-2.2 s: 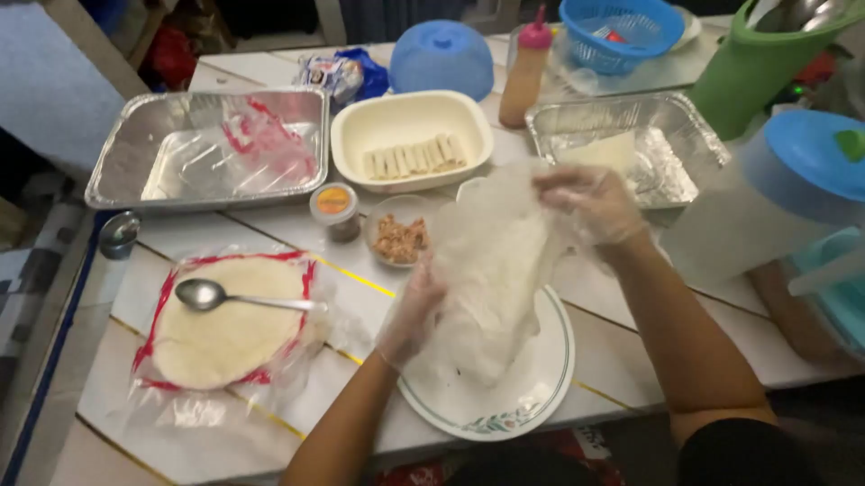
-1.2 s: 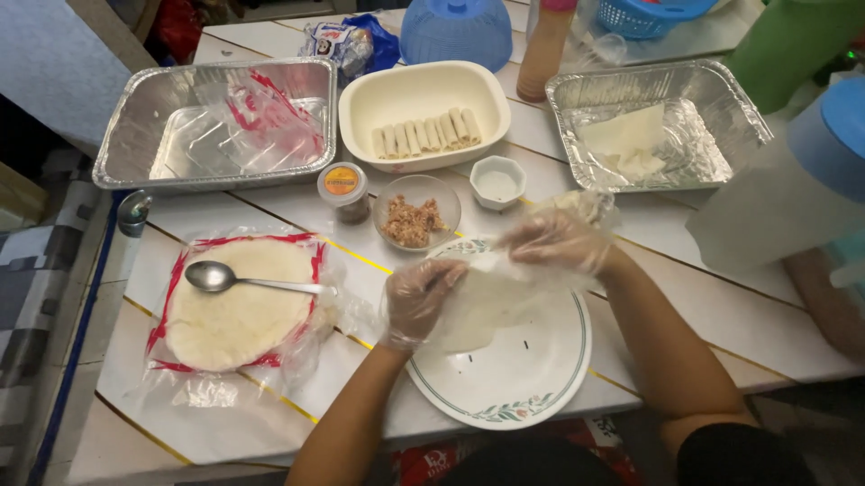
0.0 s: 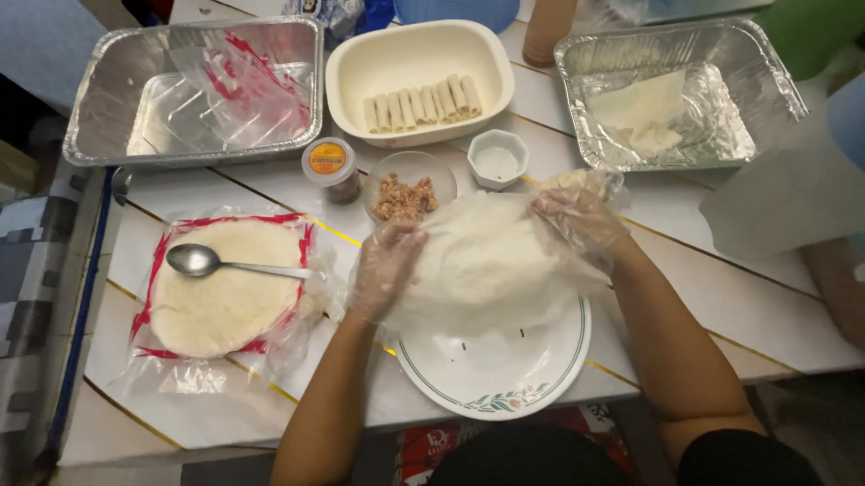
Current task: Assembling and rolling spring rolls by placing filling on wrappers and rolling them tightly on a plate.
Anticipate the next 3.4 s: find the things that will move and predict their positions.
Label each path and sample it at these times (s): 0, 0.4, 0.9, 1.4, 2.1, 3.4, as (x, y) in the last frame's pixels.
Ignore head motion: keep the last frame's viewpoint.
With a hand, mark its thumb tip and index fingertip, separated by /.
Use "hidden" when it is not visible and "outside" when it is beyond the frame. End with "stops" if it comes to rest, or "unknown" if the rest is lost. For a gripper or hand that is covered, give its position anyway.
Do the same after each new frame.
thin white spring roll wrapper: (487, 263) (487, 269) (475, 270) (484, 275) (468, 275) (490, 273)
left hand: (429, 237)/(428, 234) (449, 247)/(432, 204) (455, 265)/(432, 206) (445, 244)/(448, 243) (442, 259)/(447, 253) (481, 284)/(464, 278)
right hand: (533, 200)/(530, 203) (505, 218)/(518, 187) (488, 285)/(497, 198) (494, 240)/(483, 187) (546, 222)/(479, 196) (491, 242)/(478, 204)

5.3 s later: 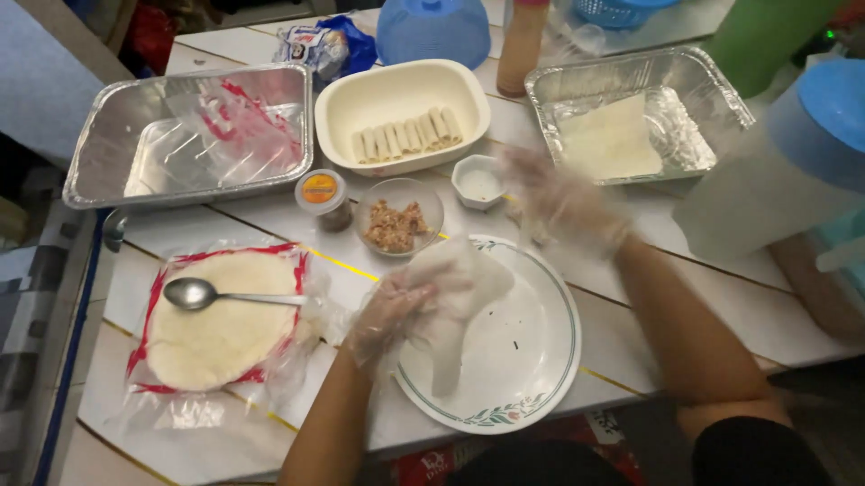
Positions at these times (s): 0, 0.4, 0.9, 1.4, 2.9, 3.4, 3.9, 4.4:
thin white spring roll wrapper: (457, 297) (460, 277) (474, 277) (476, 312) stops
left hand: (446, 287)/(453, 275) (434, 267)/(429, 259) (425, 287)/(423, 283) (419, 354)/(420, 336) (339, 251)/(342, 242) stops
right hand: (575, 191)/(538, 150) (495, 268)/(490, 248) (511, 246)/(510, 239) (532, 300)/(514, 281) (411, 209)/(402, 201) (409, 193)/(417, 195) (417, 199)/(421, 195) (400, 199)/(388, 191)

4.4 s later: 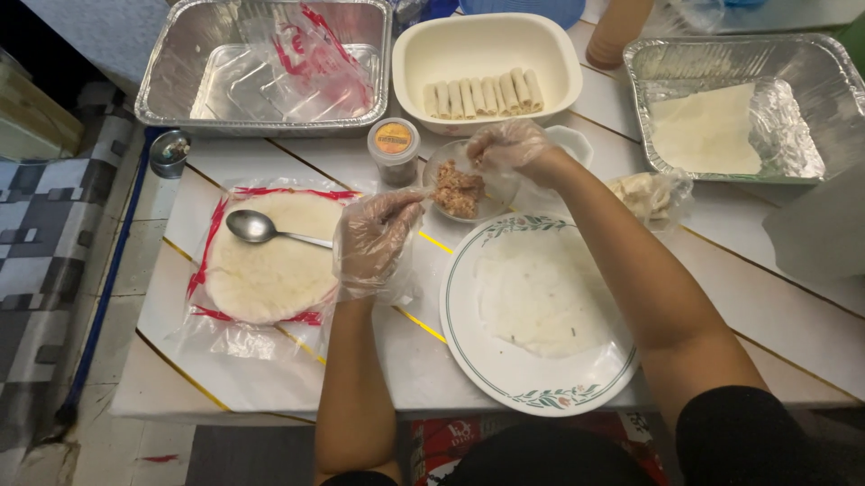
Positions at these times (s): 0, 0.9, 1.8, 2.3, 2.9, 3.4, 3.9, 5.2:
strip of minced meat filling: (480, 162) (483, 160) (587, 285) (585, 288) (577, 292) (562, 295) (540, 322) (552, 317)
left hand: (419, 204)/(423, 194) (438, 213)/(439, 205) (487, 308)/(474, 300) (494, 322)/(484, 322) (508, 361)/(497, 353) (499, 351)/(494, 343) (536, 329)/(518, 317) (549, 325)/(531, 317)
right hand: (474, 162)/(462, 151) (483, 161)/(478, 148) (582, 292)/(578, 280) (584, 289)/(578, 279) (573, 293)/(574, 284) (568, 297)/(555, 295) (583, 299)/(543, 293) (557, 323)/(546, 302)

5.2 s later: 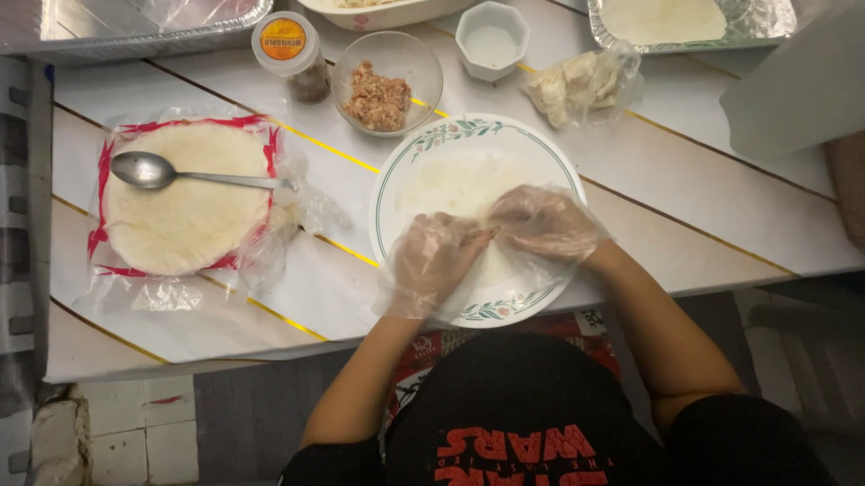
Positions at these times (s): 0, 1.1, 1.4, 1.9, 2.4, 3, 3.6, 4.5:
strip of minced meat filling: (489, 232) (472, 244) (472, 244) (472, 244) (472, 244) (472, 244) (472, 244) (494, 234)
small pinch of minced meat filling: hidden hidden hidden hidden hidden (384, 58) (497, 217) (502, 228)
left hand: (487, 240)/(470, 234) (266, 122)/(237, 92) (265, 121)/(246, 96) (258, 116)/(243, 93) (252, 113)/(238, 90) (256, 120)/(248, 90) (416, 186)/(408, 179) (490, 244)/(479, 246)
right hand: (495, 237)/(485, 216) (379, 62)/(386, 50) (375, 92)/(388, 87) (396, 59)/(408, 63) (393, 88)/(401, 89) (385, 62)/(376, 46) (496, 226)/(499, 206) (497, 226)/(507, 214)

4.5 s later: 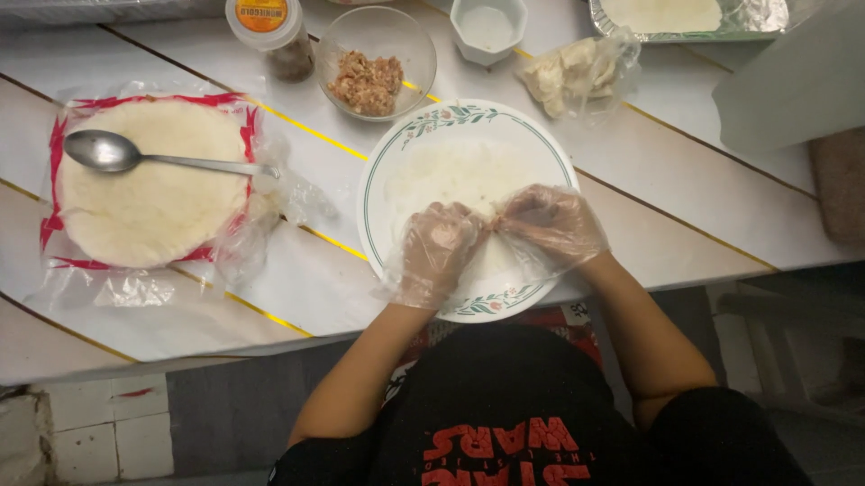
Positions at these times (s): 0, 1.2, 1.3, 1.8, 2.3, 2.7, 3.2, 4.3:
strip of minced meat filling: (487, 227) (471, 233) (468, 232) (471, 227) (482, 232) (481, 229) (475, 232) (486, 232)
left hand: (482, 237)/(470, 239) (461, 242)/(447, 239) (457, 245)/(446, 244) (467, 240)/(458, 243) (469, 241)/(470, 230) (479, 237)/(462, 236) (470, 235)/(457, 236) (479, 241)/(473, 244)
right hand: (491, 219)/(501, 207) (496, 252)/(490, 238) (492, 250)/(488, 236) (481, 251)/(471, 235) (553, 234)/(504, 223) (518, 276)/(477, 236) (474, 270)/(461, 234) (494, 242)/(486, 210)

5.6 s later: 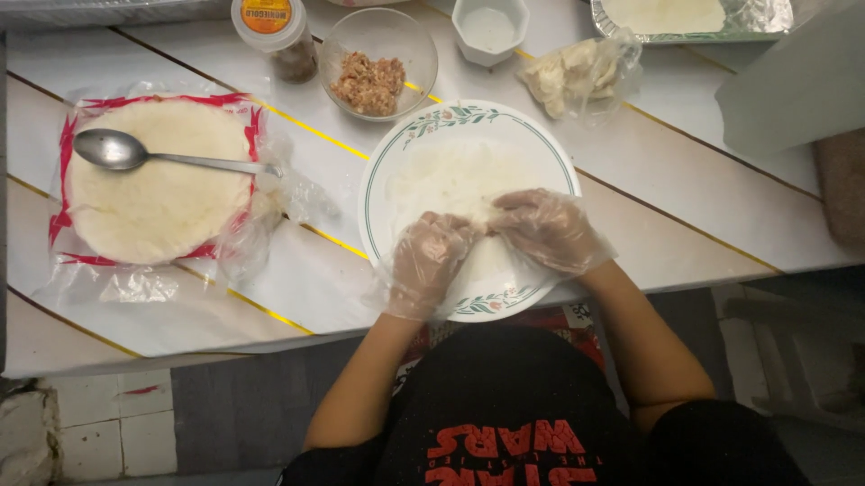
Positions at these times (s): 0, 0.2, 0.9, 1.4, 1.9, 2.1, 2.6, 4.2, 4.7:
thin white spring roll wrapper: (462, 200) (462, 200) (462, 200) (459, 204) (459, 207) (470, 203) (476, 200) (475, 201) (474, 216)
left hand: (469, 231)/(466, 233) (466, 239)/(468, 231) (453, 239)/(449, 236) (351, 221)/(341, 210) (373, 232)/(370, 224) (394, 237)/(399, 229) (432, 245)/(440, 233) (417, 231)/(421, 199) (427, 255)/(444, 225)
right hand: (512, 222)/(503, 220) (506, 224)/(499, 220) (491, 216)/(479, 212) (393, 225)/(406, 237) (426, 232)/(433, 225) (457, 222)/(463, 208) (473, 234)/(463, 219) (503, 95)/(495, 90) (481, 141)/(440, 141)

